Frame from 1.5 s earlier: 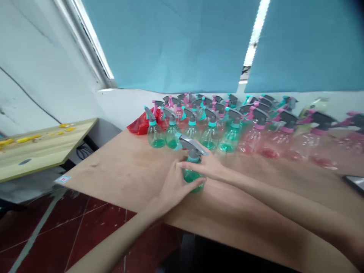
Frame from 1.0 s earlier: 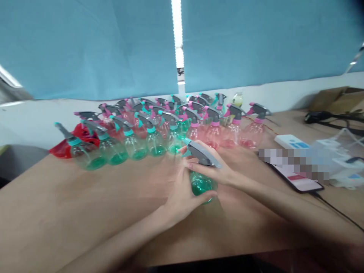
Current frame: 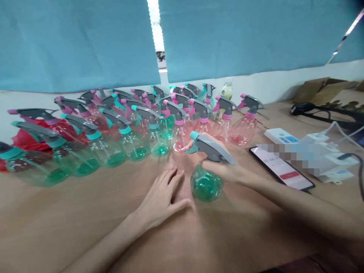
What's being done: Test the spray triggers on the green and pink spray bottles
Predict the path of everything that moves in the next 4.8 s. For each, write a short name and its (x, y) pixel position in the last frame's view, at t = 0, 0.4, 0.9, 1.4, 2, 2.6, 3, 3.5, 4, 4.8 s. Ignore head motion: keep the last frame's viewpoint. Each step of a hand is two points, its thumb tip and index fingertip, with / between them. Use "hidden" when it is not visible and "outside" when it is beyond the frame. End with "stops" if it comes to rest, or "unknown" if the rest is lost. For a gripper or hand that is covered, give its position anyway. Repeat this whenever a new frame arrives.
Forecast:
right hand: (203, 165)/(192, 152) (202, 164)/(196, 158) (201, 163)/(190, 152) unknown

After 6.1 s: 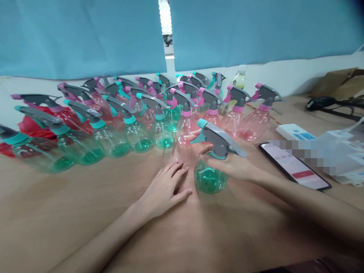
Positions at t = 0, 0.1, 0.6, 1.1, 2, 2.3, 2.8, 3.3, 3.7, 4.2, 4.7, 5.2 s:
right hand: (205, 158)/(195, 151) (206, 159)/(197, 154) (205, 156)/(201, 155) (205, 156)/(201, 157) (204, 157)/(192, 145) (202, 158)/(191, 144) (204, 158)/(195, 149) (204, 156)/(203, 156) (204, 156)/(201, 156) (204, 156)/(200, 155) (204, 154)/(201, 155) (203, 154)/(200, 150)

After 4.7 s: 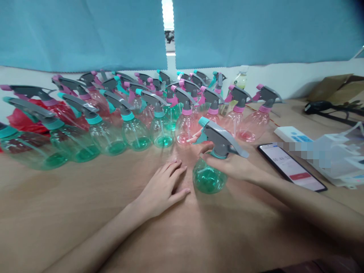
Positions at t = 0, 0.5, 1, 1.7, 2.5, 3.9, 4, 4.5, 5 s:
right hand: (204, 154)/(201, 155) (203, 154)/(200, 149) (204, 154)/(203, 151) (204, 158)/(193, 143) (205, 158)/(192, 142) (205, 154)/(201, 147) (204, 154)/(198, 144) (204, 155)/(189, 133) (203, 154)/(188, 132)

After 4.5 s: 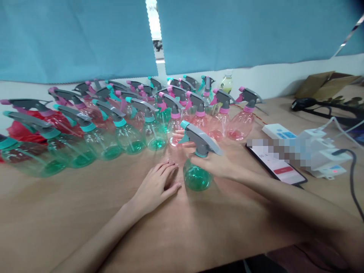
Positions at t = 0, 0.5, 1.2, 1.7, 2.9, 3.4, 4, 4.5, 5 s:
green spray bottle: (198, 162) (198, 162) (141, 188) outside (8, 170) (11, 168) stops
green spray bottle: (26, 154) (26, 154) (26, 154) (26, 154) (34, 165) (34, 192) (153, 191) (193, 174) (192, 171)
left hand: (179, 184)/(179, 167) (182, 186)/(182, 169) (154, 209)/(141, 177) (25, 244)/(3, 218) (20, 172)/outside (38, 218)/(18, 196) (166, 220)/(150, 175) (204, 207)/(187, 160) (182, 197)/(178, 167)
right hand: (190, 156)/(174, 136) (188, 155)/(174, 136) (124, 183)/(107, 162) outside (0, 181)/(37, 158) (3, 222)/(39, 179) (133, 206)/(138, 174) (180, 166)/(170, 153) (184, 164)/(167, 147)

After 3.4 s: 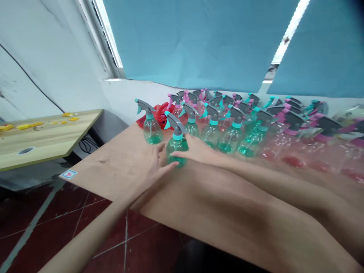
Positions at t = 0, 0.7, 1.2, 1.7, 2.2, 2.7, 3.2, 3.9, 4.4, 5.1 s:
green spray bottle: (177, 146) (287, 180) (340, 184) (347, 180) (347, 178) (353, 177) (346, 177) (339, 178) (337, 178) (334, 179)
left hand: (177, 162)/(166, 144) (293, 213)/(272, 167) (347, 224)/(325, 168) (289, 203)/(283, 172) (286, 200)/(281, 172) (284, 198)/(281, 174) (282, 197)/(277, 175) stops
right hand: (171, 155)/(179, 138) (287, 183)/(279, 160) (331, 169)/(318, 154) (333, 169)/(315, 147) (339, 168)/(340, 170) (343, 169)/(342, 165) (335, 168)/(330, 160) (325, 170)/(314, 150) (324, 172)/(315, 153) (315, 172)/(306, 152)

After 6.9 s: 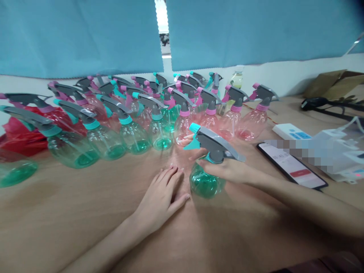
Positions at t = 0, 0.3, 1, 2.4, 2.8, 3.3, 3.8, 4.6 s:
right hand: (202, 165)/(185, 146) (202, 164)/(184, 148) (202, 164)/(193, 157) (202, 162)/(202, 159) (200, 162)/(201, 159) (201, 163)/(186, 150) (201, 163)/(193, 160) (202, 163)/(188, 151)

